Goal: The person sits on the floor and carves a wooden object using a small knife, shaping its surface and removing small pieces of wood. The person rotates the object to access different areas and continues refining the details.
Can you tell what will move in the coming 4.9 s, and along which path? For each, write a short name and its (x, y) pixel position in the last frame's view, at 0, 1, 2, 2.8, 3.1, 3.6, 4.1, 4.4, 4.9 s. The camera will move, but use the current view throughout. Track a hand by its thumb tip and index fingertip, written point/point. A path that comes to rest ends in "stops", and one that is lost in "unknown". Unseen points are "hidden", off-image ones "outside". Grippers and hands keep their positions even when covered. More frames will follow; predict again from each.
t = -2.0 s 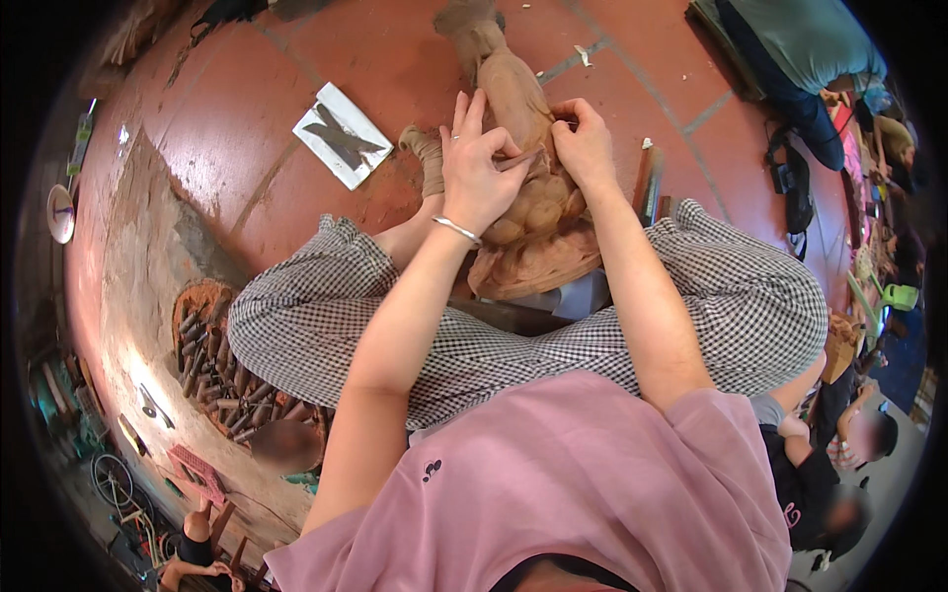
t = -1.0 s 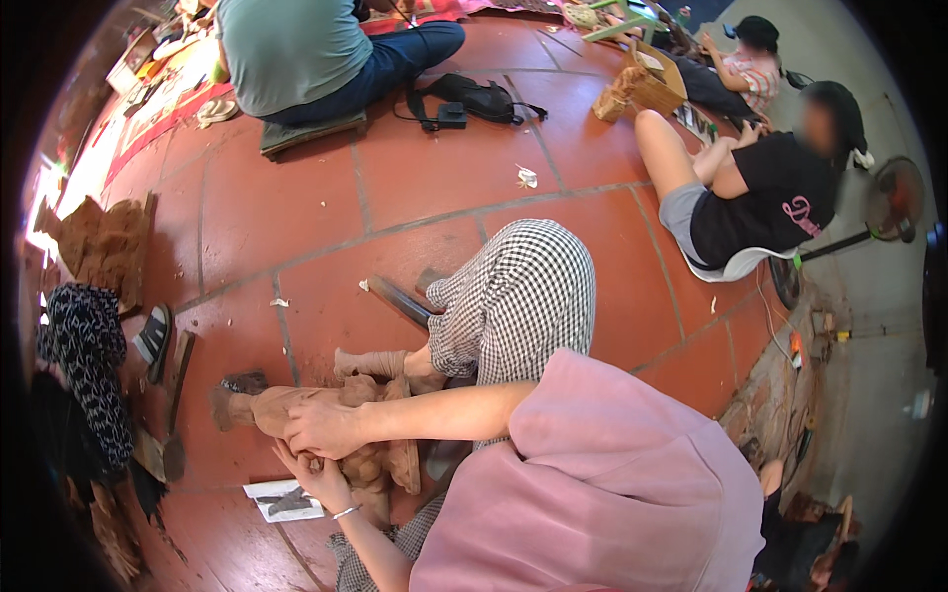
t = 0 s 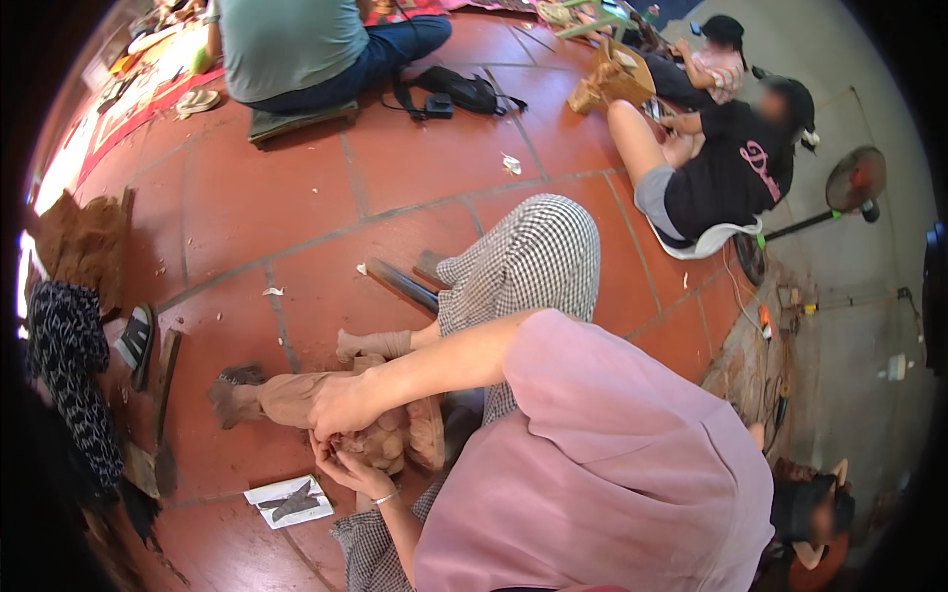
small flat carving blade: hidden hidden (345, 413) (341, 390) (334, 420) (337, 407) (345, 415) (333, 428) (346, 409)
right hand: (340, 441)/(329, 436) (332, 432)/(317, 425) (349, 404)/(342, 403) (346, 390)/(341, 387) (334, 410)/(325, 411) (338, 404)/(330, 400) (344, 409)/(340, 402) (332, 418)/(330, 410) (347, 400)/(343, 398)

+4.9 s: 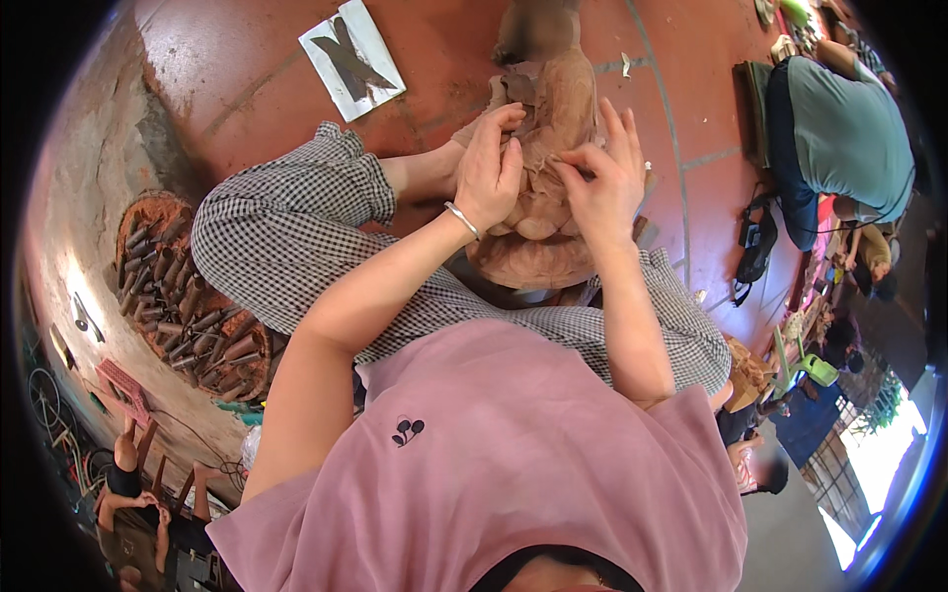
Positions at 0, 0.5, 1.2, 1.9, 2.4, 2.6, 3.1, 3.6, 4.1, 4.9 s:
carved wooden statue: (545, 148) (549, 149) (545, 152) (549, 153) (541, 139) (548, 137) (543, 132) (543, 132) (537, 134) (544, 127)
small flat carving blade: (551, 160) (570, 147) (533, 146) (587, 139) hidden hidden hidden hidden (519, 164) (524, 155)
left hand: (517, 144)/(516, 110) (515, 139)/(517, 114) (513, 138)/(515, 118) (514, 139)/(516, 116) (507, 145)/(514, 129) (502, 142)/(511, 128) (498, 140)/(505, 123) (495, 138)/(503, 117) (496, 138)/(503, 124) (505, 139)/(510, 127)
right hand: (563, 163)/(570, 160) (567, 152)/(571, 142) (544, 143)/(547, 135) (581, 148)/(586, 139) (538, 166)/(547, 161) (538, 163)/(550, 161) (528, 151)/(536, 151) (520, 136)/(525, 132) (533, 168)/(544, 164) (532, 162)/(540, 150)

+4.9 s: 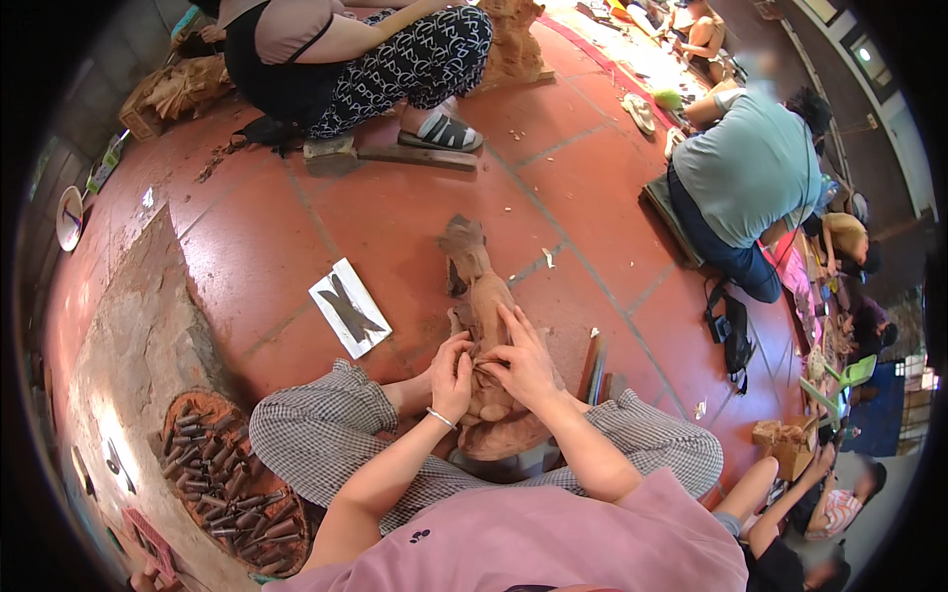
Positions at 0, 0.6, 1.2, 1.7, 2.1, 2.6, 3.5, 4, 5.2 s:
small flat carving blade: (478, 363) (482, 357) (491, 355) (500, 361) (483, 357) (474, 352) (486, 361) (535, 341) (499, 372)
left hand: (464, 355)/(467, 345) (476, 364)/(476, 359) (482, 366)/(485, 352) (490, 369)/(484, 373) (468, 345)/(472, 339) (464, 344)/(470, 341) (454, 342)/(462, 334) (460, 342)/(466, 334) (459, 346)/(467, 344)
right hand: (486, 366)/(489, 356) (486, 363)/(490, 354) (497, 350)/(496, 350) (502, 366)/(501, 354) (500, 369)/(486, 359) (486, 362)/(477, 356) (499, 365)/(485, 357) (546, 352)/(536, 338) (523, 374)/(505, 370)

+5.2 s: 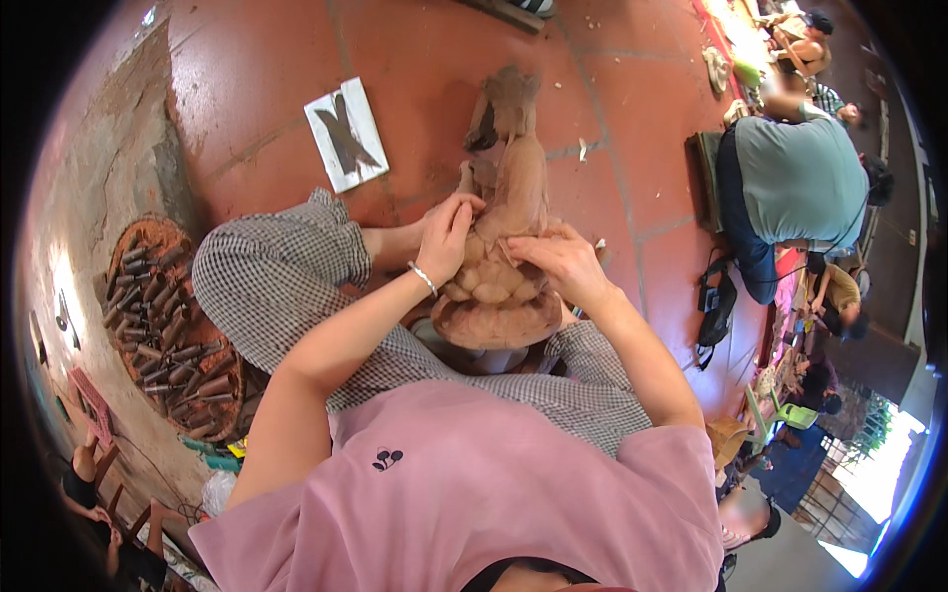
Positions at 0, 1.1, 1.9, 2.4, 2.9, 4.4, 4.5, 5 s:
small flat carving blade: (507, 249) (476, 227) (470, 216) (475, 222) (482, 234) (492, 244) (491, 249) (557, 230)
right hand: (532, 261)/(514, 249) (498, 249)/(487, 234) (482, 247)/(470, 226) (496, 253)/(480, 233) (505, 257)/(490, 241) (515, 259)/(502, 244) (513, 260)/(501, 245) (566, 243)/(563, 224)

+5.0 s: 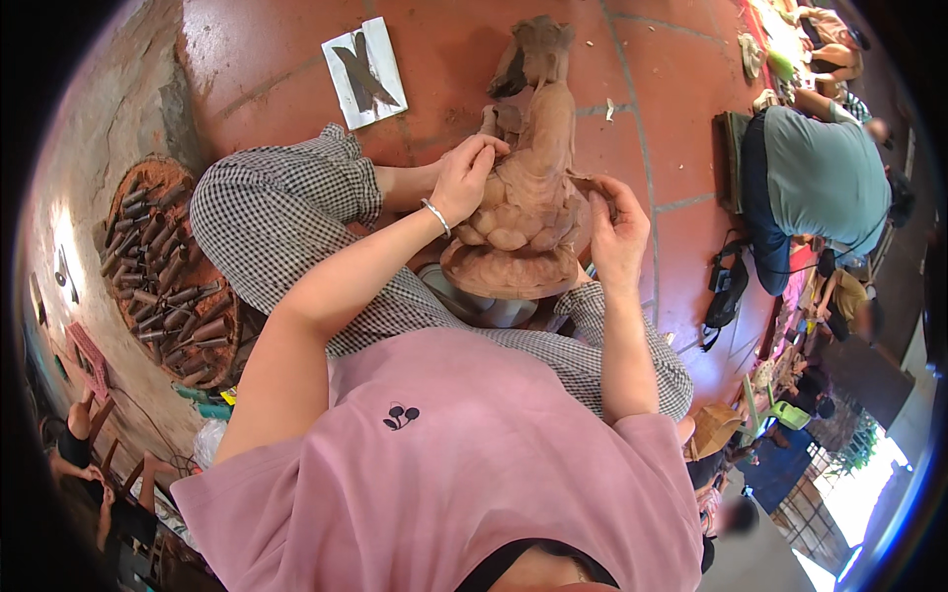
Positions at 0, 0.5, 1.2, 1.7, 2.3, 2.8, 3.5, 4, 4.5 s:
small flat carving blade: (582, 182) (509, 193) (514, 198) (513, 199) (527, 228) (532, 198) (527, 189) (547, 189) (515, 193)
left hand: (491, 150)/(501, 151) (490, 149)/(500, 150) (491, 150)/(500, 151) (493, 149)/(502, 150) (544, 211)/(534, 202) (522, 191)/(522, 181) (527, 185)/(523, 179) (534, 185)/(531, 179) (504, 185)/(504, 180)
right hand: (591, 196)/(589, 176) (535, 206)/(515, 196) (548, 207)/(526, 196) (534, 207)/(514, 195) (533, 244)/(526, 234) (566, 215)/(570, 203) stops

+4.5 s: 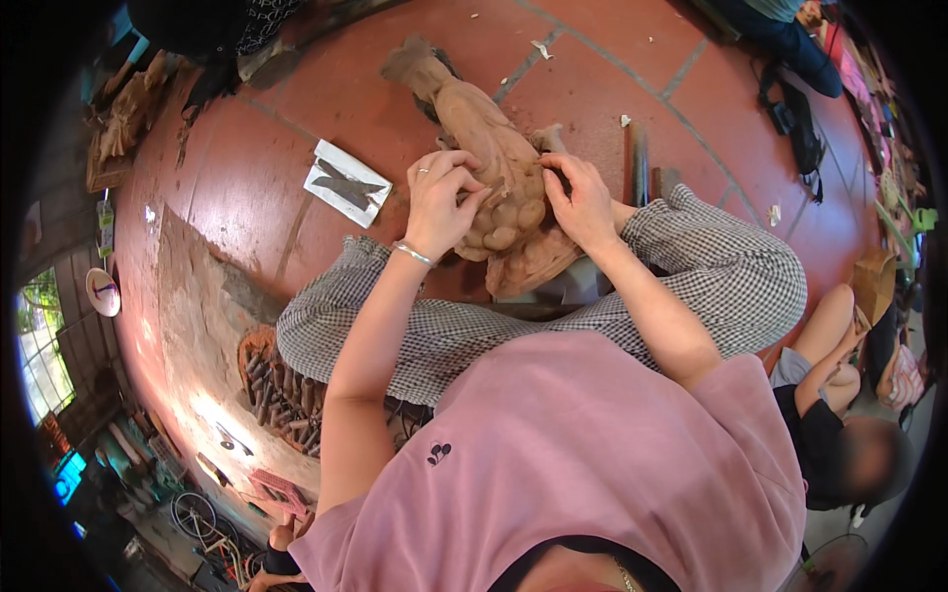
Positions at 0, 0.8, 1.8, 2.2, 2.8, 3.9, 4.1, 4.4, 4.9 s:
small flat carving blade: (492, 194) (495, 191) (500, 193) (484, 192) (470, 183) (466, 184) (503, 173) (502, 179) (509, 167)
left hand: (481, 194)/(472, 192) (487, 190)/(480, 189) (488, 193)/(485, 182) (474, 184)/(475, 182) (468, 178)/(461, 179) (470, 179)/(461, 179) (492, 159)/(484, 160) (490, 170)/(482, 169) (497, 161)/(492, 162)

